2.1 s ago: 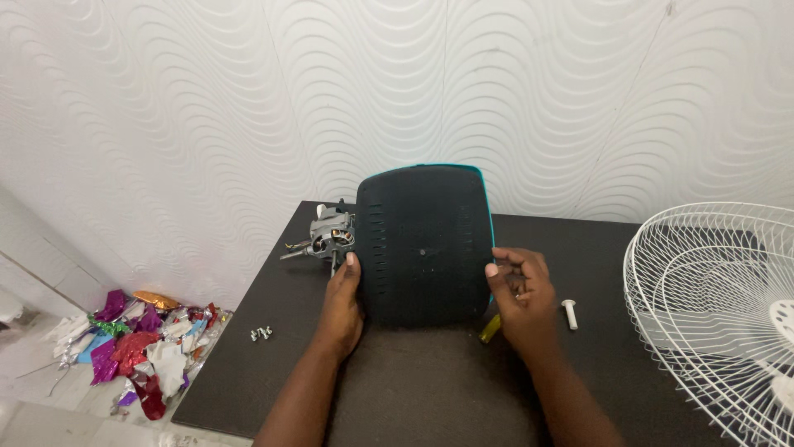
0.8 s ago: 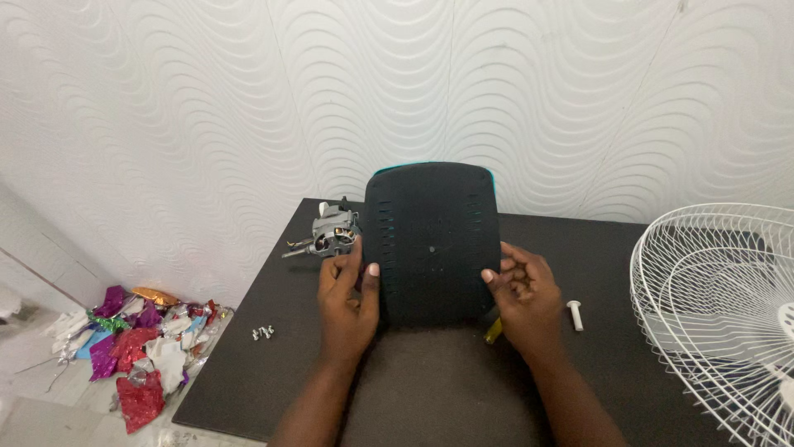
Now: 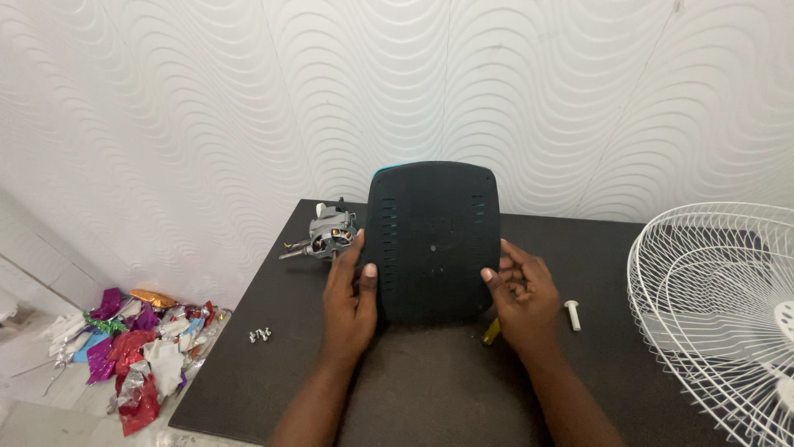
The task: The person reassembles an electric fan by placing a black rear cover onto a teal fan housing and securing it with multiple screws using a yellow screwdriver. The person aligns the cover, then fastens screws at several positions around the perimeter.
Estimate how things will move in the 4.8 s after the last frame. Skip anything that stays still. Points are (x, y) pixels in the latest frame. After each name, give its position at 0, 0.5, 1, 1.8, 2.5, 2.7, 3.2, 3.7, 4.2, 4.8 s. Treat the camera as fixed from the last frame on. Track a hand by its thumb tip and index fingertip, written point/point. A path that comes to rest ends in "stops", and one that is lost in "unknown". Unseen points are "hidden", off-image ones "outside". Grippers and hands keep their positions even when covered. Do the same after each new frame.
teal fan housing: (391, 166) hidden hidden hidden hidden hidden hidden hidden hidden (431, 168)
left hand: (372, 266)/(362, 233) (375, 266)/(361, 234) (372, 267)/(360, 236) (362, 254)/(377, 256) (370, 185)/(375, 171) (376, 188)/(375, 176) (377, 186)/(373, 178) (382, 191)/(378, 180) (400, 236)/(371, 215) (397, 243)/(369, 216)
right hand: (486, 272)/(499, 243) (484, 272)/(500, 241) (483, 269)/(497, 230) (480, 277)/(486, 254) (482, 277)/(488, 257) (481, 276)/(489, 256) (503, 194)/(483, 193) (485, 189)/(480, 201) (462, 226)/(505, 201) (462, 230)/(502, 201)

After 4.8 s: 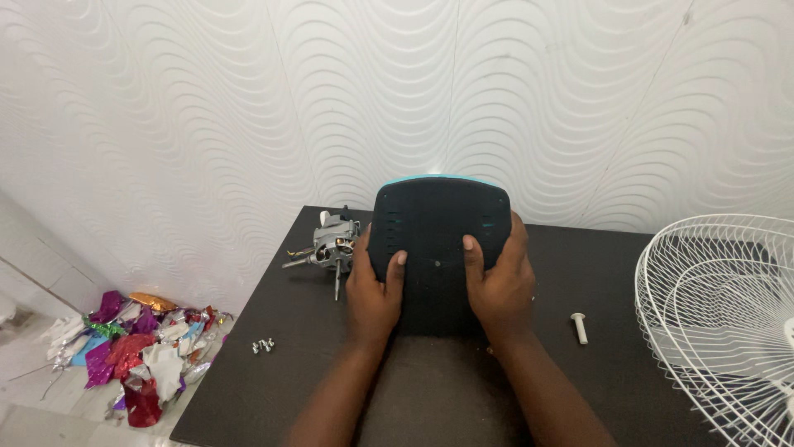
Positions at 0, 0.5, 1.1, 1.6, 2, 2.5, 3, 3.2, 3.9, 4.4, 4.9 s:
left hand: (402, 252)/(373, 224) (401, 257)/(372, 232) (401, 264)/(365, 236) (374, 294)/(355, 268) (310, 329)/(303, 318) (279, 343)/(257, 334) (275, 342)/(254, 334) (274, 341)/(254, 338) (273, 339)/(262, 343) (337, 335)/(332, 333) (415, 279)/(415, 280)
right hand: (468, 239)/(509, 210) (461, 260)/(519, 228) (461, 271)/(512, 235) (440, 279)/(464, 241) (391, 328)/(385, 308) (388, 331)/(385, 313) (389, 330)/(388, 315) (390, 331)/(389, 317) (391, 329)/(390, 317) (384, 339)/(385, 318) (420, 297)/(426, 288)

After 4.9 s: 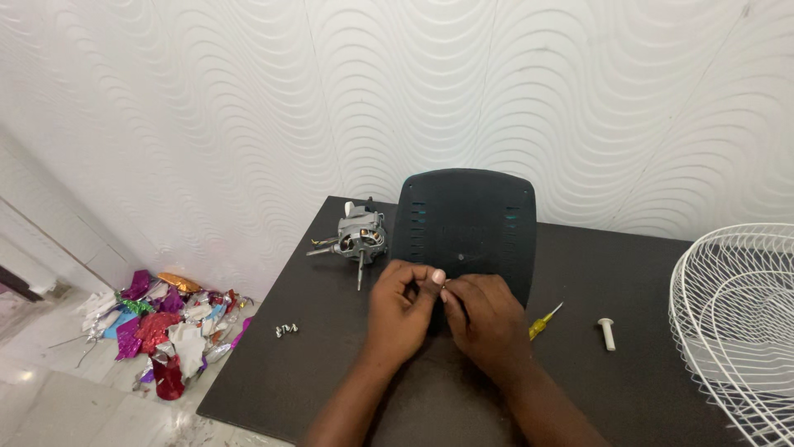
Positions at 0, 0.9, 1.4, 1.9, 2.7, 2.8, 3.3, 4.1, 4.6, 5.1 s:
black plastic cover: (464, 247) (480, 261) stops
yellow screwdriver: (541, 325) (541, 325) (541, 325) (541, 325) (541, 325) (541, 325) (541, 325) (507, 340) (539, 331) (610, 234)
small silver screw: (444, 283) (521, 230) hidden hidden (534, 195) stops
left hand: (439, 275)/(439, 277) (513, 199)/(507, 171) (507, 198)/(501, 166) stops
right hand: (443, 294)/(450, 285) (519, 238)/(520, 238) (535, 198)/(534, 204) (534, 197)/(530, 191) (552, 199)/(542, 196) (550, 219)/(546, 210) (530, 304)/(534, 283) (528, 331)/(515, 316) (547, 331)/(531, 327) (549, 240)/(565, 229)

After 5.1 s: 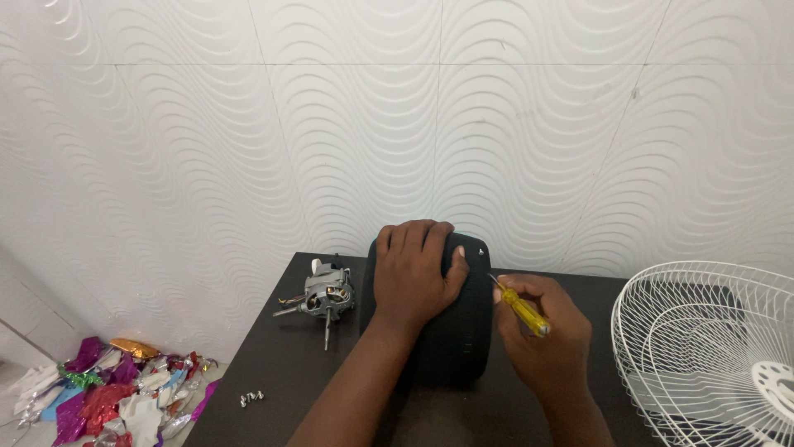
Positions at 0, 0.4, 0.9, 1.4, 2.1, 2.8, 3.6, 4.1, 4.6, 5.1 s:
yellow screwdriver: (521, 308) (512, 297) (497, 291) (496, 293) (499, 283) (493, 286) (498, 283) (502, 280) (503, 282) (493, 269)
right hand: (498, 293)/(510, 282) (491, 281)/(503, 274) (489, 287)/(504, 277) (490, 288)/(504, 276) (486, 274)/(507, 270) (478, 278)/(498, 272) (490, 276)/(508, 267) (481, 272)/(503, 260) (486, 275)/(520, 297) (484, 276)/(499, 259)

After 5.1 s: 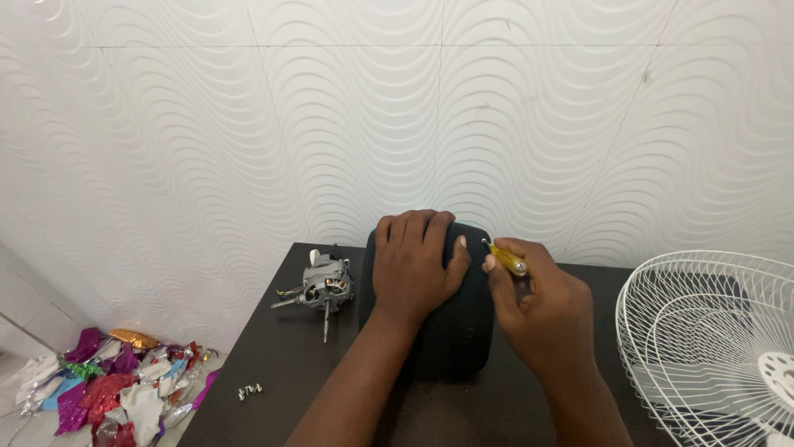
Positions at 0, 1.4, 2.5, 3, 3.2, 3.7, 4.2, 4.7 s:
teal fan housing: hidden hidden hidden hidden hidden (407, 217) (416, 244) (415, 257)
yellow screwdriver: (505, 257) (511, 256) (508, 312) (507, 316) (508, 319) (517, 317) (542, 310) (511, 314)
small silver screw: (484, 241) (483, 240) (485, 242) (485, 242) (485, 242) (503, 242) hidden hidden
left hand: (461, 240)/(446, 215) (461, 240)/(448, 217) (459, 242)/(445, 217) (461, 267)/(447, 219) (445, 300)/(421, 254) (413, 319)/(372, 281) (378, 312)/(353, 287) (390, 325)/(358, 288)
right hand: (486, 264)/(501, 246) (481, 248)/(494, 243) (492, 285)/(499, 271) (482, 301)/(490, 285) (489, 298)/(494, 289) (502, 307)/(507, 292) (528, 292)/(535, 278) (494, 301)/(498, 297)

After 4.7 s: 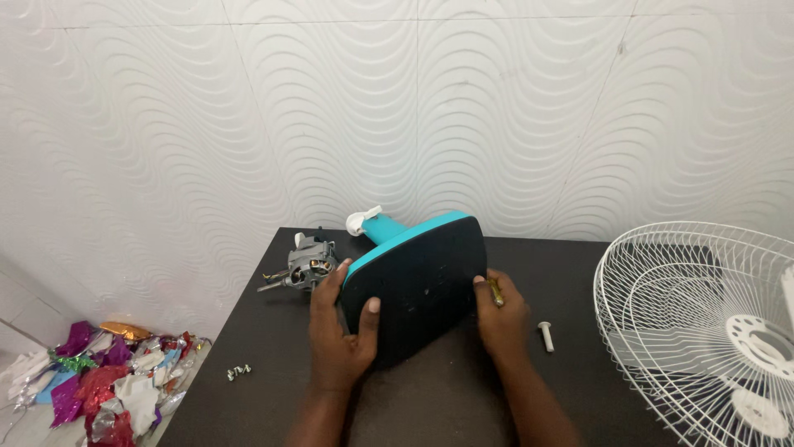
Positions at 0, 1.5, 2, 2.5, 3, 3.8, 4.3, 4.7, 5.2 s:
black plastic cover: (418, 292) (390, 279) stops
teal fan housing: (399, 237) (367, 226) stops
yellow screwdriver: (495, 291) (497, 309) (488, 308) (486, 306) (485, 305) (480, 307) (472, 303) (480, 305) (480, 304)
left hand: (375, 301)/(343, 267) (358, 288)/(348, 274) (353, 288)/(349, 282) (356, 289)/(351, 287) (357, 287)/(351, 288) (358, 289)/(353, 291) (358, 290)/(354, 289) (360, 290)/(354, 289) (353, 291)/(349, 281)
right hand: (479, 279)/(483, 276) (482, 308)/(482, 301) (481, 310)/(484, 297) (479, 307)/(484, 297) (476, 310)/(491, 310) (469, 314)/(488, 301) (473, 310)/(487, 314) (474, 311)/(488, 307) (475, 309)/(489, 304)

